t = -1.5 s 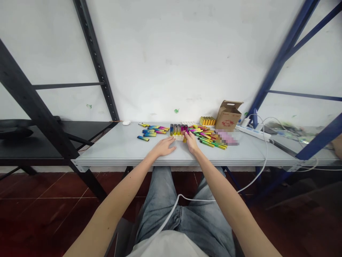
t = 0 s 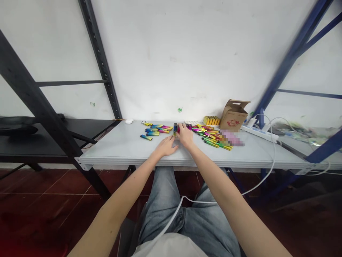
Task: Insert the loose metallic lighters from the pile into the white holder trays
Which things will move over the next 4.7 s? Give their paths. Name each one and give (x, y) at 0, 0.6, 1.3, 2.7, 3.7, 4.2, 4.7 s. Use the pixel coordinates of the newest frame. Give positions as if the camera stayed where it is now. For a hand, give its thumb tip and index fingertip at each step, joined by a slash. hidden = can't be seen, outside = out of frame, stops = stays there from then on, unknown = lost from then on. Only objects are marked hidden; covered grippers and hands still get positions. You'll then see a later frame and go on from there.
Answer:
blue-gold metallic lighter: (146, 138) (146, 138) (147, 137) (175, 138) (198, 133) (197, 132) (195, 134)
left hand: (178, 146)/(177, 138) (178, 146)/(177, 138) (168, 140)/(161, 134) (174, 140)/(170, 126) (182, 146)/(180, 138) stops
right hand: (178, 132)/(178, 125) (179, 136)/(181, 124) (184, 137)/(182, 138) (179, 140)/(178, 138) (192, 131)/(193, 133) (193, 134)/(194, 131) (195, 128)/(193, 135)

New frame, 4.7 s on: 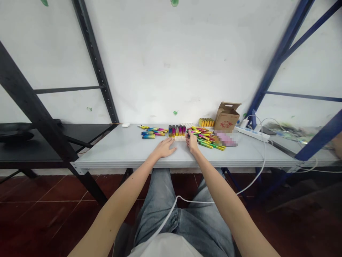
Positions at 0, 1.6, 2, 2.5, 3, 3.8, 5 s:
blue-gold metallic lighter: (189, 136) hidden (190, 134) (185, 135) (179, 132) stops
blue-gold metallic lighter: (149, 137) (149, 137) (149, 137) (149, 137) (149, 137) (149, 137) (161, 140)
left hand: (177, 148)/(175, 140) (174, 147)/(174, 142) (175, 148)/(173, 139) (175, 148)/(173, 139) (175, 148)/(173, 140) (174, 148)/(173, 137) (157, 142)/(160, 140)

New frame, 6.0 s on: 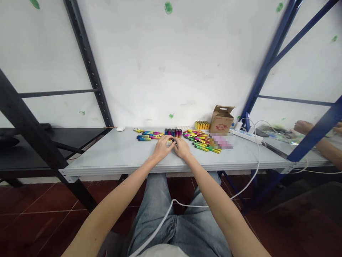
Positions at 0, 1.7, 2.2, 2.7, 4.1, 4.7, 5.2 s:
blue-gold metallic lighter: (172, 140) hidden hidden (186, 139) (176, 135) stops
left hand: (173, 142)/(174, 138) (167, 148)/(168, 148) stops

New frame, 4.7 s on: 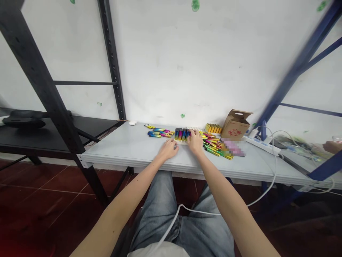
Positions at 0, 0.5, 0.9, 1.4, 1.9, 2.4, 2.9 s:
blue-gold metallic lighter: (154, 136) (154, 136) (154, 134) (166, 139) (180, 142) (181, 141) (185, 142)
left hand: (178, 146)/(177, 146) (178, 147)/(177, 147) (165, 140)/(164, 136) (165, 141)/(167, 139) (182, 143)/(182, 134) (180, 143)/(181, 138) (183, 146)/(182, 138)
right hand: (190, 137)/(190, 131) (191, 142)/(191, 142) (191, 143)/(190, 143) (190, 144)/(189, 143) (185, 145)/(184, 142) stops

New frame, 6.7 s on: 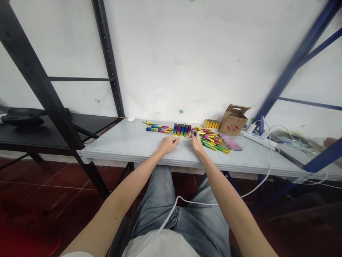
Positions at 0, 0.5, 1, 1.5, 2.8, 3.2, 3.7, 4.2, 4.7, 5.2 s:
blue-gold metallic lighter: (152, 129) (152, 129) (152, 129) (152, 129) (152, 129) (152, 129) (152, 129) (153, 129) (160, 130) (179, 137)
left hand: (180, 138)/(176, 147) (180, 138)/(177, 147) (179, 137)/(177, 146) (178, 136)/(177, 146) (179, 137)/(178, 147) (179, 137)/(177, 146) (176, 137)/(175, 140) (157, 134)/(155, 130) (163, 133)/(164, 132) (178, 140)/(179, 129)
right hand: (193, 134)/(191, 134) (192, 133)/(192, 132) (191, 133)/(191, 135) (190, 134)/(191, 133) (188, 131)/(189, 130) (191, 134)/(193, 129) (187, 136)/(191, 127) (188, 137)/(192, 127) (191, 136)/(192, 129) (180, 142)/(179, 138)

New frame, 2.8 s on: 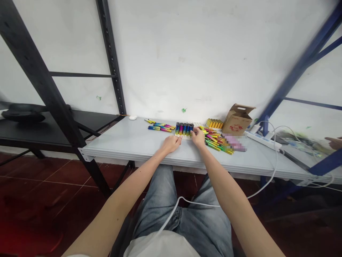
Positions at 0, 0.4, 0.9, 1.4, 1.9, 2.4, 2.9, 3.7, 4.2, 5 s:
blue-gold metallic lighter: (154, 128) (154, 128) (154, 128) (155, 128) (163, 129) (183, 137) (188, 138) (203, 134) stops
left hand: (182, 136)/(180, 146) (182, 137)/(180, 146) (179, 136)/(178, 139) (159, 133)/(157, 129) (165, 132)/(166, 131) (181, 140)/(182, 128) (180, 135)/(178, 127) (178, 136)/(179, 135) stops
right hand: (191, 131)/(192, 130) (194, 133)/(196, 128) (190, 136)/(194, 126) (191, 137)/(195, 127) (194, 136)/(195, 129) (183, 142)/(182, 138) (185, 140)/(187, 139) (196, 135)/(198, 134) (206, 129)/(201, 136) (204, 130)/(200, 136)

